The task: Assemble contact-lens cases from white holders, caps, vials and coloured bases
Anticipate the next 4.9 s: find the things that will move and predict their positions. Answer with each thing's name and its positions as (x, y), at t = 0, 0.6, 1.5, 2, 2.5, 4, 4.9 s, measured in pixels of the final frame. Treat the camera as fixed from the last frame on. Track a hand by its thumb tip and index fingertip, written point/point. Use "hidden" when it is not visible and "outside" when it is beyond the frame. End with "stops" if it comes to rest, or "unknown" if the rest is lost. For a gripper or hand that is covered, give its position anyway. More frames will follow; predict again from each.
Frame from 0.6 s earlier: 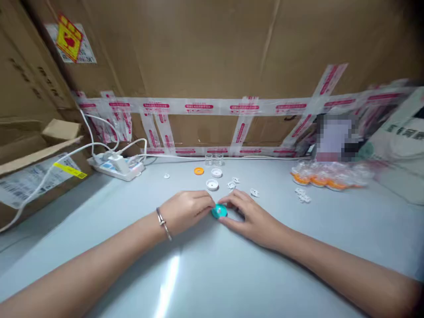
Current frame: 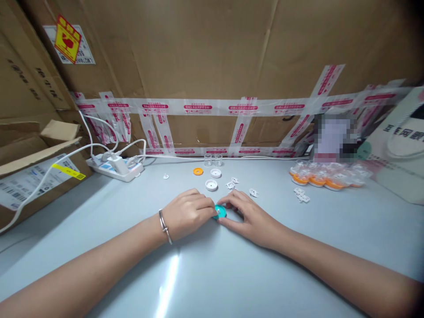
small white gear: hidden hidden (176, 216) (198, 213) (221, 210) (220, 213) (220, 214)
left hand: (213, 213)/(215, 215) (208, 211)/(218, 215) (163, 216)/(169, 219) (220, 207)/(224, 209) (223, 224)/(215, 205) (221, 224)/(218, 211) (214, 226)/(216, 208)
right hand: (222, 220)/(218, 209) (222, 220)/(218, 209) (223, 211)/(221, 198) (230, 212)/(220, 208) (228, 212)/(223, 214) (234, 209)/(220, 213) (254, 182)/(244, 180)

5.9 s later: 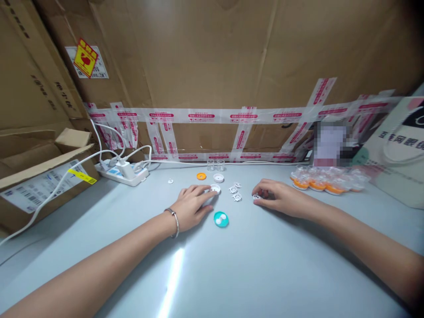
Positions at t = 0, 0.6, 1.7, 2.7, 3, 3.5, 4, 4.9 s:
white round cap: (215, 189) (209, 198) (217, 206) (224, 216) (224, 217) (224, 218) stops
left hand: (211, 207)/(220, 193) (209, 200)/(205, 201) (220, 208)/(212, 207) (218, 217)/(221, 222) (218, 217)/(223, 223) (219, 219)/(225, 227) (218, 222)/(224, 222) (216, 212)/(219, 215)
right hand: (255, 200)/(255, 199) (256, 187)/(253, 188) (225, 226)/(223, 215) (222, 228)/(225, 217) (226, 227)/(222, 217) (227, 227)/(222, 218) (258, 190)/(259, 189) (295, 199)/(296, 202)

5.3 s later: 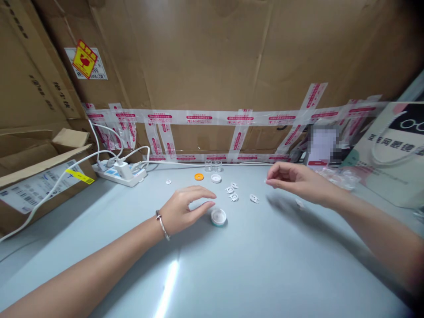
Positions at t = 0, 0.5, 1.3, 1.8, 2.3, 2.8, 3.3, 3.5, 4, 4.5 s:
white lens holder stem: (267, 181) (222, 199) (210, 192) (212, 198) (222, 207) (221, 204) (223, 204) (223, 203) (222, 204) (226, 206)
white lens basket: (254, 199) (255, 196) (257, 190) (233, 195) (225, 207) (224, 206) (225, 204) (225, 203) (224, 204) (228, 206)
left hand: (213, 204)/(218, 201) (224, 203)/(224, 194) (212, 196)/(213, 188) (217, 201)/(218, 198) (224, 207)/(225, 207) (218, 202)/(226, 199) (219, 204)/(228, 201) (219, 203)/(228, 199) (223, 211)/(227, 201) (227, 211)/(232, 201)
right hand: (266, 183)/(271, 182) (239, 191)/(240, 191) (243, 192)/(249, 195) (237, 194)/(240, 192) (225, 201)/(226, 202) (228, 201)/(221, 199) (224, 208)/(220, 203) (225, 208)/(221, 202) (227, 208)/(221, 205) (229, 206)/(225, 205)

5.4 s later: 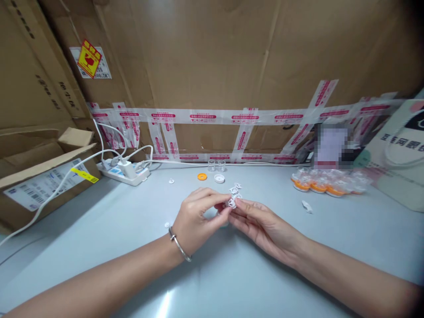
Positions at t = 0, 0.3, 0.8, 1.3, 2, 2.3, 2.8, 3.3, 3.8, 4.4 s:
white lens holder stem: (231, 203) (231, 203) (231, 203) (238, 211) (237, 210) (237, 210) (236, 211) (213, 187) (210, 185) (225, 204)
white lens basket: (233, 203) (232, 204) (233, 203) (240, 211) (239, 210) (239, 210) (237, 211) (211, 185) (208, 182) (224, 201)
white lens basket: (237, 185) (237, 185) (237, 185) (237, 185) (237, 185) (237, 185) (237, 185) (237, 185) (245, 188) (235, 199)
left hand: (229, 207)/(236, 197) (231, 208)/(236, 200) (228, 210)/(235, 199) (234, 214)/(243, 207) (233, 214)/(243, 209) (232, 214)/(241, 210) (230, 213)/(235, 216) (215, 190)/(214, 184) (211, 186)/(210, 181) (229, 205)/(230, 197)
right hand: (235, 202)/(225, 197) (236, 202)/(225, 198) (237, 203)/(225, 198) (237, 208)/(235, 207) (237, 206)/(232, 204) (236, 206)/(233, 205) (235, 209)/(233, 206) (250, 180)/(247, 181) (244, 187)/(244, 190) (237, 203)/(235, 196)

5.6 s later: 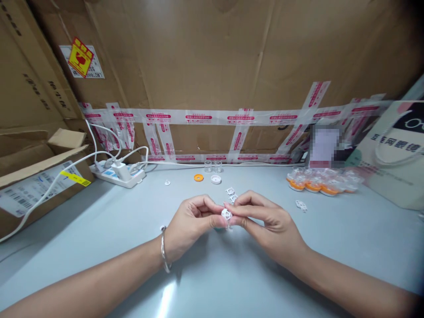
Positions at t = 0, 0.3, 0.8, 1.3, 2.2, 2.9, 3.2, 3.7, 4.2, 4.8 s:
teal round base: (219, 226) (219, 226) (219, 226) hidden hidden hidden hidden (212, 211) (217, 214) (215, 216)
white round cap: (218, 220) (218, 220) (218, 220) (219, 221) (219, 223) (216, 222) (217, 221) (214, 207) stops
white lens holder stem: (227, 219) (229, 224) (217, 203) (219, 214) (220, 216) (217, 216) (219, 215) (219, 196) stops
white lens basket: (227, 214) (230, 219) (217, 200) (220, 212) hidden hidden hidden hidden hidden hidden
clear plastic vial: (218, 167) (218, 167) (218, 167) (218, 167) (218, 167) (218, 166) (222, 167) (223, 186) (220, 191) (218, 196)
left hand: (229, 219)/(221, 215) (232, 224)/(226, 220) (217, 205)/(220, 193) (216, 217)/(226, 210) (221, 220)/(224, 219) (222, 242)/(216, 210) (224, 236)/(218, 217) (222, 216)/(224, 205) (222, 214)/(229, 207) (220, 215)/(227, 211)
right hand: (233, 217)/(222, 210) (236, 220)/(222, 220) (231, 215)/(226, 191) (220, 229)/(219, 220) (222, 232)/(219, 204) (218, 163)/(218, 160) (220, 162)/(222, 157) (228, 188)/(224, 174) (225, 194)/(219, 178) (225, 201)/(215, 183)

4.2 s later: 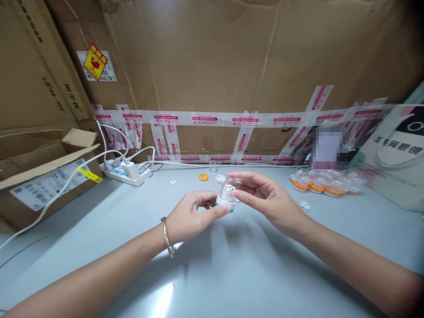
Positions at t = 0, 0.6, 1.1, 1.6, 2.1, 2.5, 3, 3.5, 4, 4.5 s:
teal round base: (227, 208) (225, 210) (229, 224) (225, 209) (218, 205) (229, 210) (220, 207) (224, 211) hidden hidden
white round cap: (225, 203) (225, 204) (227, 216) (224, 203) (222, 204) (230, 204) (224, 205) (230, 206) (235, 217) (229, 212)
white lens holder stem: (228, 192) (228, 193) (229, 204) (228, 192) (228, 197) (230, 192) (230, 197) (231, 195) (235, 204) (228, 202)
clear plastic vial: (229, 187) (228, 192) (230, 203) (229, 191) (229, 195) (230, 190) (230, 195) (232, 192) (235, 202) (228, 200)
left hand: (231, 209)/(236, 203) (230, 209)/(235, 207) (231, 223)/(236, 224) (228, 204)/(236, 200) (232, 208)/(238, 202) (225, 202)/(238, 206) (234, 210)/(238, 198) (237, 212)/(233, 205) (246, 224)/(235, 220) (237, 218)/(236, 210)
right hand: (234, 190)/(228, 176) (234, 196)/(224, 180) (237, 211)/(224, 191) (234, 197)/(226, 181) (232, 196)/(231, 190) (239, 184)/(230, 181) (232, 196)/(237, 194) (235, 211)/(228, 182) (232, 227)/(228, 199) (231, 221)/(223, 191)

